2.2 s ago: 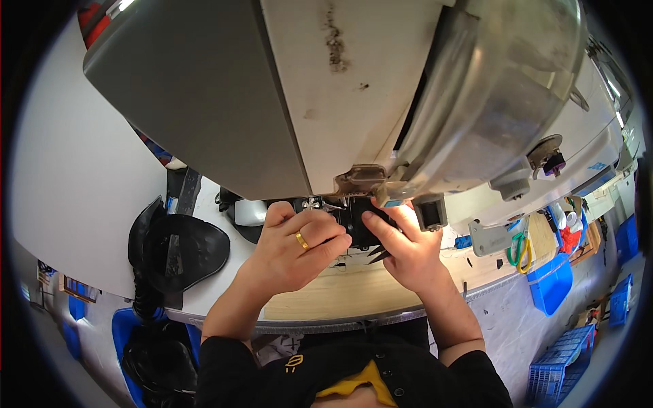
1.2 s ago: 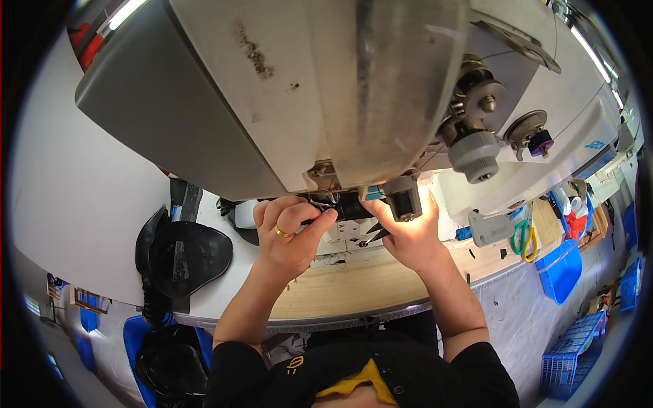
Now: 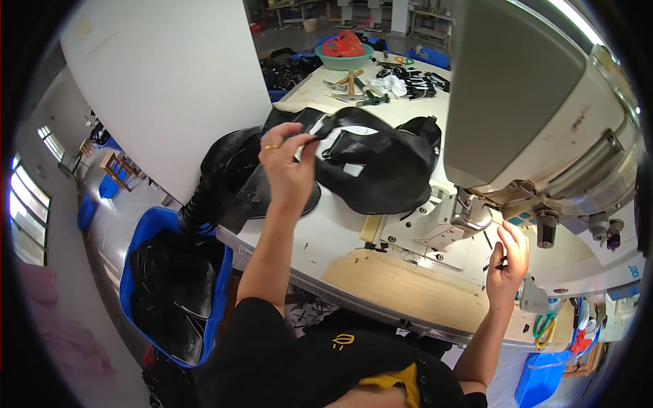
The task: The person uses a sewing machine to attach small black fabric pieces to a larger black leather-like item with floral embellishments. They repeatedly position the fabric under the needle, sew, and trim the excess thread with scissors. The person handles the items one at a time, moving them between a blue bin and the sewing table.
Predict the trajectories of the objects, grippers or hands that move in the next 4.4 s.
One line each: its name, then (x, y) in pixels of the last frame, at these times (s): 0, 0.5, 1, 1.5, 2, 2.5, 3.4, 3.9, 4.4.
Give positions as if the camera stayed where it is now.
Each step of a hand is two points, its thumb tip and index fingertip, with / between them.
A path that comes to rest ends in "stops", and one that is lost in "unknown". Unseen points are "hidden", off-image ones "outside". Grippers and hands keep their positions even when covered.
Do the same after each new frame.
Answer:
black leather shoe upper with flower studs: (375, 163) (300, 200) (291, 188) (299, 186) (274, 193) (267, 194) stops
black leather shoe upper with flower studs: hidden (381, 152) (381, 152) (381, 152) (381, 152) (381, 152) (385, 150) (375, 142) (394, 277)
small black thread snips: (501, 261) (337, 222) (361, 230) (387, 237) (415, 244) (459, 268) (459, 283) (459, 291) (440, 260)
left hand: (317, 145)/(312, 139) (258, 184)/(253, 184) (247, 176)/(242, 176) (246, 179)/(242, 179) (227, 179)/(217, 173) (442, 230)/(436, 228) (327, 148)/(343, 130) (335, 128)/(333, 122) (399, 235)/(411, 174)
right hand: (499, 242)/(498, 229) (326, 231)/(334, 214) (267, 190)/(271, 186) (245, 187)/(249, 184) (407, 249)/(409, 234) (454, 270)/(452, 259) (460, 296)/(463, 297) (439, 283)/(444, 283) (425, 247)/(434, 243)

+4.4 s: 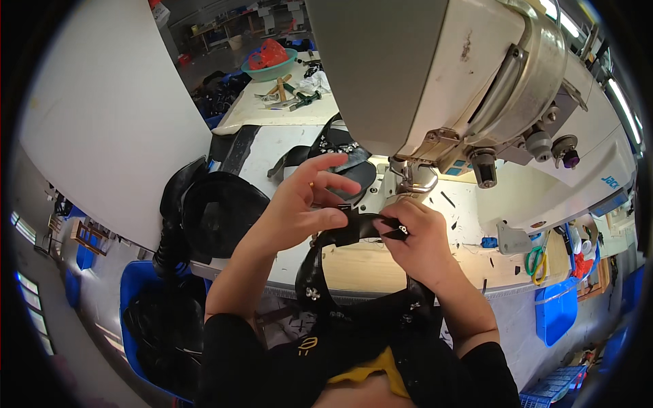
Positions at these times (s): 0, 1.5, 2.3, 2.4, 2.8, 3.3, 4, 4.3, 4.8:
black leather shoe upper with flower studs: (359, 260) (418, 224) (420, 221) (419, 222) (418, 224) (417, 226) (406, 226) (384, 202) (383, 198)
small black thread snips: (398, 232) (441, 222) (438, 205) (438, 205) (436, 198) (438, 197) (436, 192) (422, 210) (419, 217)
left hand: (346, 218)/(344, 159) (382, 209)/(400, 201) (387, 206)/(398, 197) (388, 206)/(397, 199) (400, 197)/(398, 188) (397, 192)/(397, 185) (372, 142)/(379, 135) (371, 181)/(355, 168) (371, 168)/(348, 143)
right hand: (380, 224)/(386, 217) (445, 212)/(436, 187) (445, 205)/(439, 181) (445, 206)/(438, 181) (443, 198)/(436, 179) (442, 197)/(436, 175) (440, 193)/(434, 172) (418, 213)/(411, 182) (418, 216)/(408, 183)

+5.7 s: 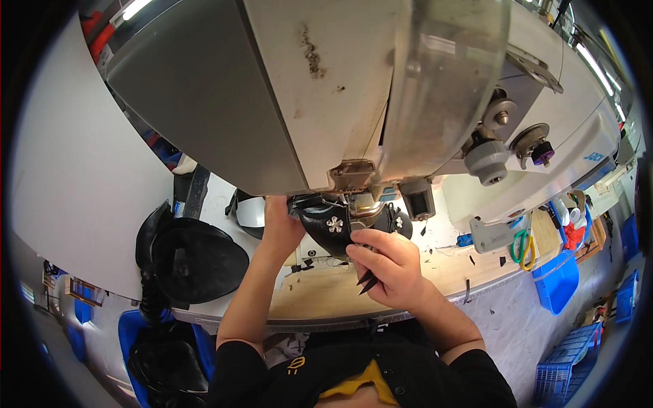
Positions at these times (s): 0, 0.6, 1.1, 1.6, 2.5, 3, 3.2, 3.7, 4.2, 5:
black leather shoe upper with flower studs: (337, 224) (366, 226) (365, 222) (367, 222) (357, 213) (356, 209) (355, 207) (349, 197) (235, 178) (205, 265)
small black thread snips: (368, 280) (391, 249) hidden hidden (390, 241) (393, 232) (392, 229) (392, 213) (418, 215) (381, 273)
left hand: (307, 200)/(300, 185) (344, 247)/(353, 236) (334, 245)/(350, 236) (340, 243)/(352, 237) (334, 236)/(347, 223) (332, 230)/(344, 218) (331, 225)/(341, 215) (318, 200)/(321, 200) (236, 169)/(238, 165) (168, 253)/(163, 253)
right hand: (357, 263)/(351, 250) (394, 234)/(382, 213) (621, 167)/(615, 159) (628, 160)/(627, 150) (395, 237)/(377, 207) (399, 231)/(384, 199) (398, 229)/(385, 199) (400, 213)/(388, 193) (413, 207)/(406, 194) (372, 266)/(358, 257)

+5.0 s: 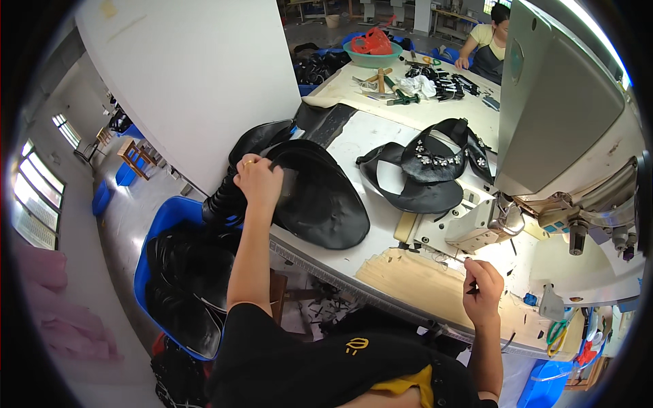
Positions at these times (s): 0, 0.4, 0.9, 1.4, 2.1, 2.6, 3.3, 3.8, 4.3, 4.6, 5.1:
black leather shoe upper with flower studs: (413, 189) (413, 189) (441, 198) (458, 284) (493, 273) (505, 260) (508, 257) (506, 258) (506, 261) stops
small black thread snips: (473, 287) (455, 298) (465, 294) (488, 280) (499, 293) (509, 271) (509, 272) (510, 259) (510, 252) (510, 246) (509, 245)
left hand: (277, 166)/(270, 163) (293, 150)/(286, 133) (418, 189)/(414, 189) (480, 212)/(487, 215) (467, 264)/(477, 265) (462, 237)/(485, 240) (467, 243)/(487, 241) (466, 233)/(489, 231) (471, 234)/(488, 231) (478, 231)/(489, 227) (483, 229)/(490, 223)
right hand: (467, 277)/(467, 263) (452, 292)/(453, 278) (457, 282)/(464, 268) (475, 267)/(493, 251) (499, 284)/(506, 259) (513, 261)/(514, 241) (514, 261)/(516, 241) (515, 256)/(516, 230) (515, 251)/(516, 224) stops

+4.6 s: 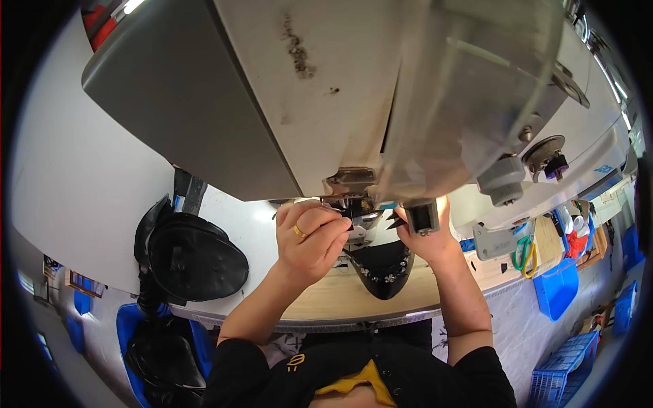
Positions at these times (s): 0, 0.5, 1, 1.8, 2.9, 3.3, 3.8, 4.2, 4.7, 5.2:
black leather shoe upper with flower studs: (377, 253) (378, 255) (376, 254) (369, 251) (335, 235) (334, 231) (358, 224) stops
small black thread snips: (396, 220) (395, 220) (395, 215) (400, 217) (376, 236) (376, 235) (394, 265) (390, 261) (385, 258) (381, 254)
left hand: (344, 229)/(346, 223) (347, 224)/(346, 217) (342, 218)/(343, 211) (328, 167)/(331, 157) (297, 204)/(289, 192) (322, 196)/(322, 178) (343, 254)/(362, 243) (329, 249)/(351, 239) (331, 248)/(351, 240) (337, 247)/(354, 238)
right hand: (404, 220)/(386, 200) (401, 219)/(391, 202) (397, 206)/(395, 205) (398, 209)/(389, 199) (374, 234)/(361, 208) (374, 234)/(363, 212) (394, 257)/(389, 236) (624, 186)/(622, 179) (633, 160)/(634, 155) (382, 250)/(373, 217)

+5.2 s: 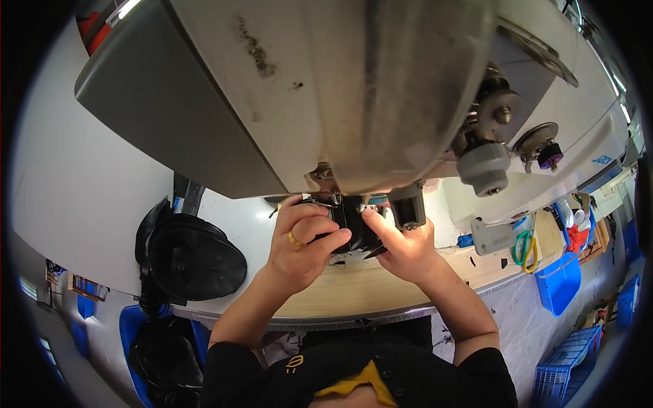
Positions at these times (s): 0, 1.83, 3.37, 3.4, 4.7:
black leather shoe upper with flower studs: (353, 224) (347, 208) (210, 255) (209, 255) (199, 263)
black leather shoe upper with flower studs: (274, 197) (274, 197) (274, 197) (274, 197) (320, 293)
small black thread snips: (375, 251) (384, 226) (387, 253) (385, 253) (362, 245)
left hand: (332, 245)/(347, 235) (324, 216)/(329, 215) (172, 238)/(159, 228) (172, 233)/(160, 222) (308, 239)/(296, 223)
right hand: (377, 246)/(366, 214) (387, 222)/(373, 198) (386, 250)/(381, 239) (384, 250)/(379, 239) (339, 247)/(354, 236)

